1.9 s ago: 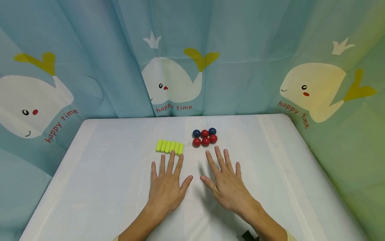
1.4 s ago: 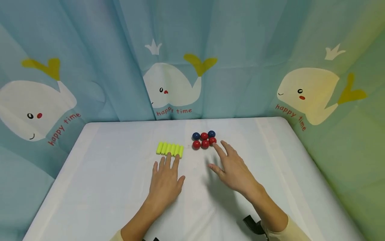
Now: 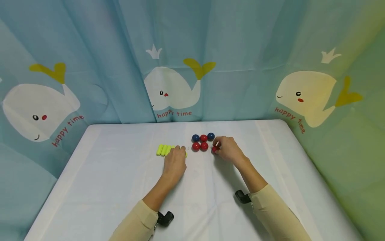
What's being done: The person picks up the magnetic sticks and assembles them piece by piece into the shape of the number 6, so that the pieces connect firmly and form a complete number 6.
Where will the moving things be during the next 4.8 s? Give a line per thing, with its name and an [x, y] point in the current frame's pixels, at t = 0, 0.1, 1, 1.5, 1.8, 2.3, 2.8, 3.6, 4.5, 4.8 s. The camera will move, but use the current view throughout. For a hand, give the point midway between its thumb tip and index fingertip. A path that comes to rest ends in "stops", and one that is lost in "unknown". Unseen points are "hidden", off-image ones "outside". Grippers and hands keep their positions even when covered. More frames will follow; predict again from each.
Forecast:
red magnetic ball: [215, 150] [216, 151] [208, 157] stops
red magnetic ball: [196, 147] [196, 147] [196, 147] [196, 147] [196, 147] [196, 147] [196, 147] [193, 149] [189, 150] [187, 153]
lime green magnetic stick: [185, 155] [187, 155] [194, 159] [196, 159] stops
left hand: [189, 158] [190, 158] [200, 160] [203, 159] [202, 159] [203, 158] [203, 147] [202, 149] [198, 151] [197, 153]
right hand: [223, 149] [224, 150] [214, 158] stops

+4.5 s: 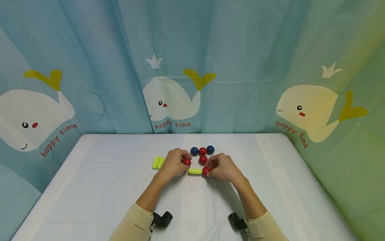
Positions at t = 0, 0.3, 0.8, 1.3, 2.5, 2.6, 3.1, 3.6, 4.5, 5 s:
red magnetic ball: [187, 162] [185, 165] [186, 169] stops
left hand: [197, 163] [196, 166] [196, 170] [197, 172] [197, 171] [197, 171] [195, 171] [184, 163] [187, 165] [187, 168]

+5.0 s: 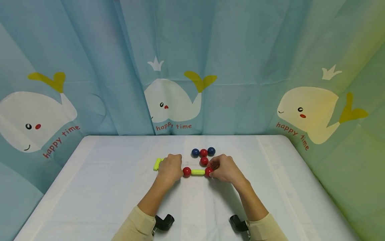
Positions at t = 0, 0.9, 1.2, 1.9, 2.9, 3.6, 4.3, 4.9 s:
left hand: [188, 169] [191, 177] [195, 180] [197, 179] [196, 180] [195, 180] [195, 180] [196, 172]

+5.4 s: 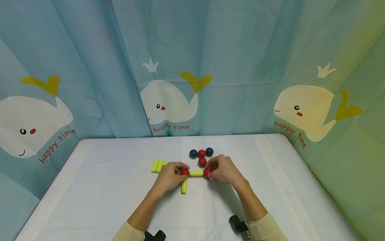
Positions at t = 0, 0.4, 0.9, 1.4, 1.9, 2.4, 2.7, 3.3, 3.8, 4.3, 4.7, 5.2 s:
red magnetic ball: [202, 162] [202, 162] [202, 162] [202, 162] [202, 162] [202, 162] [200, 172] [194, 190] [191, 194] [189, 195] stops
right hand: [214, 173] [214, 169] [210, 159] [208, 162] [208, 162] [208, 163] [206, 172] [200, 191] [198, 195] [196, 196] stops

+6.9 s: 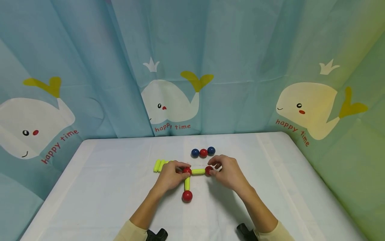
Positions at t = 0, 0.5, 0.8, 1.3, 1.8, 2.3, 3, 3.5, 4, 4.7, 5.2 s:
lime green magnetic stick: hidden hidden hidden hidden [171, 164] [172, 165] [173, 166] [174, 168] [176, 172] [185, 195] [187, 209]
left hand: [197, 171] [197, 171] [197, 171] [196, 169] [181, 163] [180, 165] [181, 168] [182, 168] [185, 172] [194, 193] [197, 207]

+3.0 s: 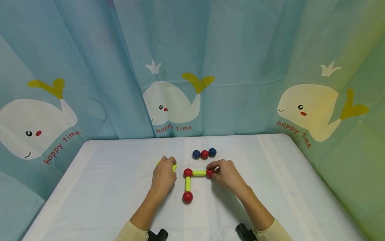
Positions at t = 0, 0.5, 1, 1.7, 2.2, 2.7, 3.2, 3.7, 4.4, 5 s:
lime green magnetic stick: [174, 167] [175, 169] [178, 173] [186, 196] [188, 210] stops
left hand: [182, 169] [183, 169] [186, 173] [195, 195] [198, 208] [196, 209] [195, 210] [196, 210] [194, 207] [194, 175]

